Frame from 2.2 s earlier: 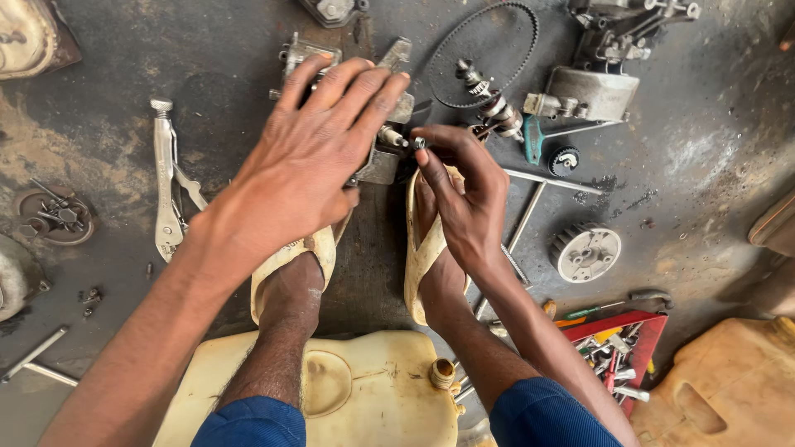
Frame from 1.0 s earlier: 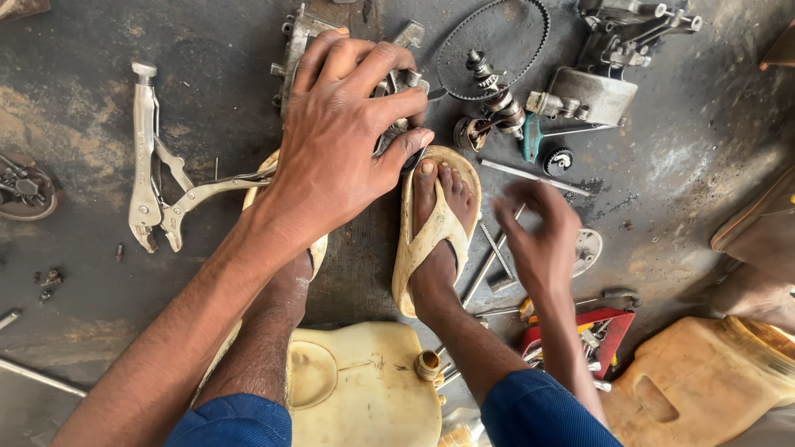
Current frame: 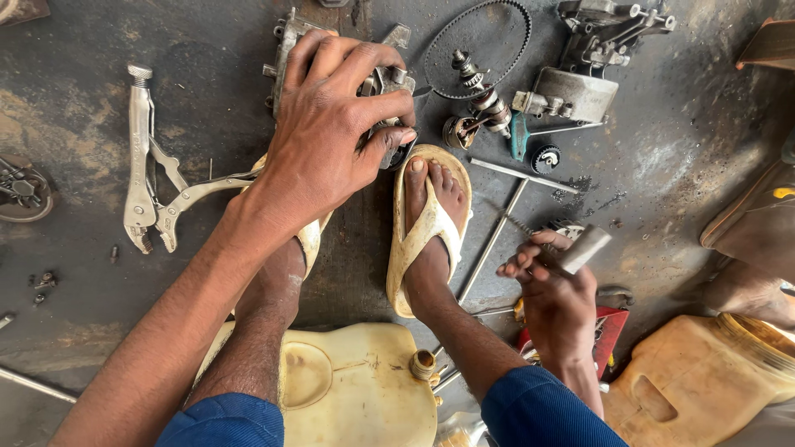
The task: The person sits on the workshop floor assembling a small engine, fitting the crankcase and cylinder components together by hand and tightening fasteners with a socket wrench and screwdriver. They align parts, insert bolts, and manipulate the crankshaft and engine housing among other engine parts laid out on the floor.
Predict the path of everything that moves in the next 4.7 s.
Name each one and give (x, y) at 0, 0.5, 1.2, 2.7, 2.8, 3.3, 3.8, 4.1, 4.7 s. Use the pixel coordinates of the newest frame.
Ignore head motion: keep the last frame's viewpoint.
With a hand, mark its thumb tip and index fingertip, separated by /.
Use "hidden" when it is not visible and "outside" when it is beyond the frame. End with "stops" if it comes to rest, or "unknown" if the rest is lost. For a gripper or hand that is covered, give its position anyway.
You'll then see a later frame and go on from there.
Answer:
small engine block with cylinder head: (345, 87) (333, 88) (315, 87) (327, 89) stops
T-handle spark plug socket wrench: (565, 247) (507, 210) (411, 153) (468, 153) (447, 152) (465, 165) (466, 164) (466, 151) (462, 142)
left hand: (409, 138)/(402, 126) (404, 134)/(407, 115) (383, 125)/(393, 107) (375, 125)/(392, 109) (378, 124)/(391, 109) (376, 127)/(392, 109) (389, 131)/(394, 111) (385, 130)/(394, 99) (387, 133)/(395, 93)
right hand: (551, 268)/(535, 244) (523, 237)/(488, 220) (424, 159)/(419, 144) (450, 151)/(451, 142) (436, 161)/(435, 150) (431, 163)/(440, 154) (447, 151)/(441, 157) (443, 147)/(443, 138) (454, 140)/(450, 124)

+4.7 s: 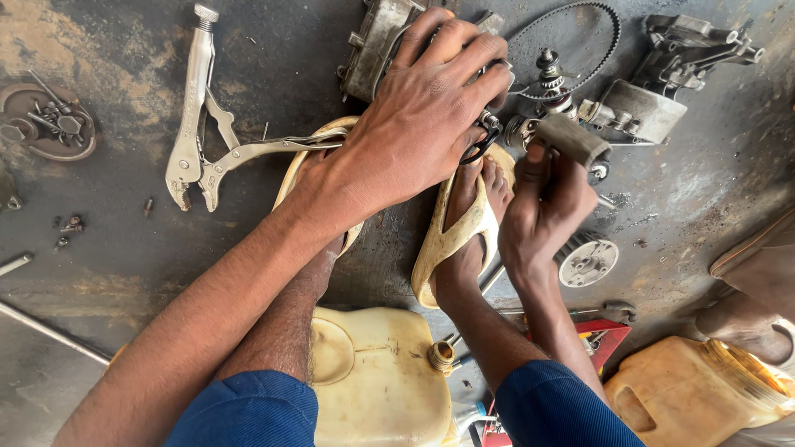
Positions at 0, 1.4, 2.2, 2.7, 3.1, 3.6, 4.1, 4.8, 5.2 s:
T-handle spark plug socket wrench: (565, 150) (523, 142) (534, 146) (552, 152) (520, 134) (540, 144) (556, 150) (538, 147) (525, 135)
left hand: (473, 126)/(498, 87) (484, 118)/(497, 99) (483, 115)/(495, 95) (475, 110)/(495, 90) (481, 110)/(498, 83) (481, 117)/(498, 85) stops
right hand: (536, 143)/(535, 126) (509, 159)/(508, 149) (513, 161)/(517, 144) (531, 162)/(523, 139) (517, 159)/(513, 129) (525, 151)/(525, 118) (537, 146)/(539, 121) (517, 150)/(516, 127) (520, 149)/(518, 127)

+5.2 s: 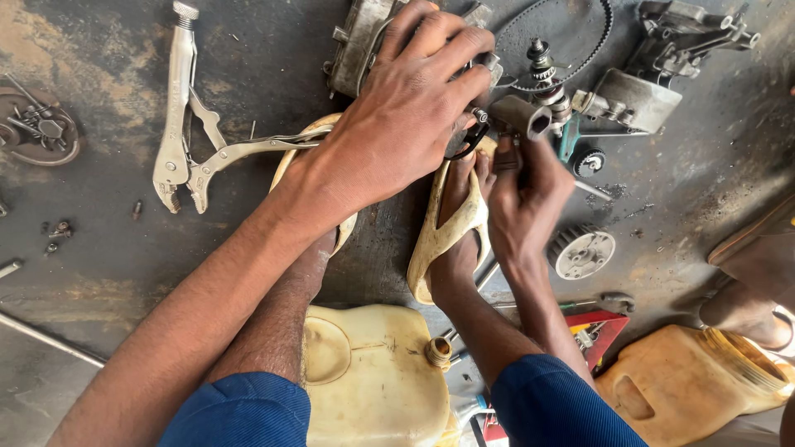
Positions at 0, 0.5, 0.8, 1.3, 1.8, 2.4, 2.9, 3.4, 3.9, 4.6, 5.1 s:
T-handle spark plug socket wrench: (517, 128) (508, 129) (507, 142) (541, 155) (526, 146) (544, 148) (509, 136) (544, 147) (525, 136) (538, 156) (512, 141)
right hand: (511, 143)/(509, 120) (504, 144)/(505, 127) (503, 154)/(502, 144) (519, 154)/(514, 140) (513, 156)/(513, 145) (520, 153)/(518, 143) (508, 153)/(500, 139) (524, 140)/(530, 114) (505, 145)/(502, 130) (525, 144)/(524, 127) (501, 155)/(500, 134)

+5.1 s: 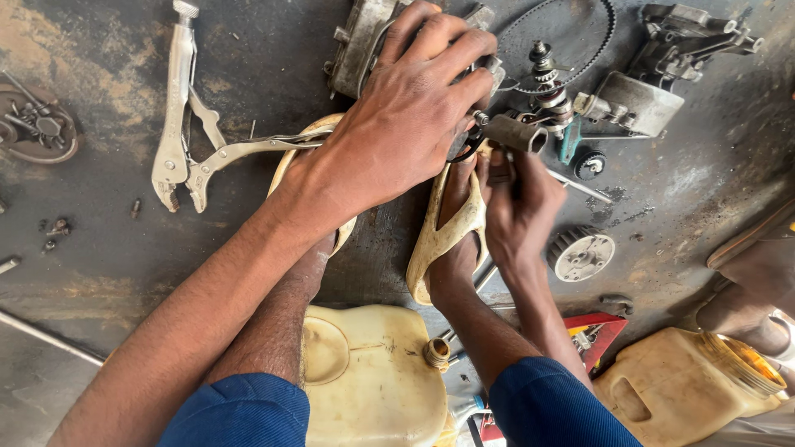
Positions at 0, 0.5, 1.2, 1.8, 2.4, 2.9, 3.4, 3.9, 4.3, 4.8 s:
T-handle spark plug socket wrench: (512, 144) (518, 156) (540, 149) (523, 147) (508, 147) (507, 151) (541, 166) (549, 175) (556, 171) (487, 157)
right hand: (501, 157)/(500, 136) (499, 157)/(501, 142) (521, 142)/(524, 118) (510, 156)/(509, 141) (500, 160)/(501, 144) (501, 165)/(498, 146) (520, 161)/(519, 147) (523, 158)/(518, 144) (528, 160)/(522, 147) (483, 167)/(484, 143)

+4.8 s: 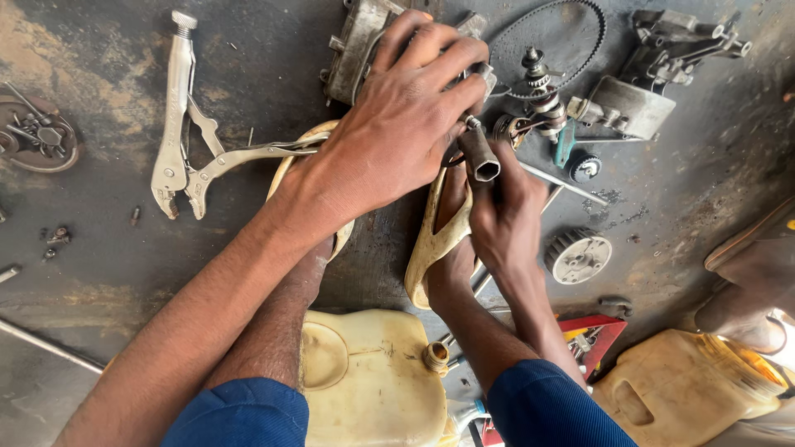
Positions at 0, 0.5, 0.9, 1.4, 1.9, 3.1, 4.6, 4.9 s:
small engine block with cylinder head: (407, 72) (404, 84) (406, 80) (392, 79) (397, 82) (419, 86) (477, 80) (476, 91)
T-handle spark plug socket wrench: (481, 161) (521, 212) (506, 228) (505, 251) stops
left hand: (462, 118)/(481, 96) (395, 162)/(409, 22) (399, 163)/(394, 38) (406, 169)/(403, 22) (425, 129)/(391, 7) (390, 122)/(431, 31) (488, 154)/(453, 53) (466, 167)/(436, 85)
right hand: (478, 172)/(479, 148) (523, 218)/(529, 223) (510, 238)/(517, 239) (511, 252)/(521, 237) (494, 255)/(503, 238) (485, 229)/(487, 210) (490, 151)/(503, 124) (493, 155)/(501, 123)

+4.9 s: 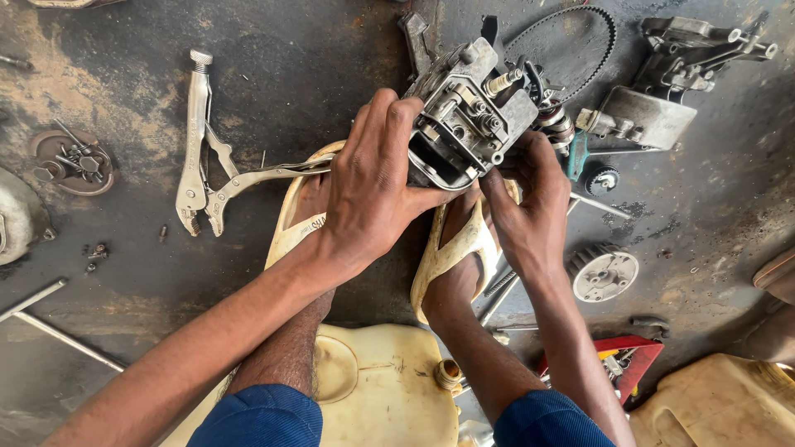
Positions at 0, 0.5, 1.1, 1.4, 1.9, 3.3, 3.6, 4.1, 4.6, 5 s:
small engine block with cylinder head: (470, 109) (477, 112) (477, 126) (472, 138) (467, 153) (439, 152) (413, 153) (383, 144) (480, 153) (482, 193)
left hand: (461, 184)/(422, 107) (450, 178)/(424, 125) (457, 193)/(428, 145) (454, 204)/(427, 165) (425, 214)/(414, 172) (410, 232)/(483, 157) (389, 245)/(432, 159) (369, 216)/(307, 68) (427, 109)/(417, 70) (457, 164)/(454, 122)
right hand: (493, 171)/(500, 139) (510, 172)/(516, 132) (502, 195)/(527, 135) (486, 223)/(513, 157) (595, 202)/(624, 170) (502, 192)/(509, 172) (440, 206)/(459, 143) (419, 205)/(463, 140) (457, 213)/(477, 171) (424, 261)/(428, 228)

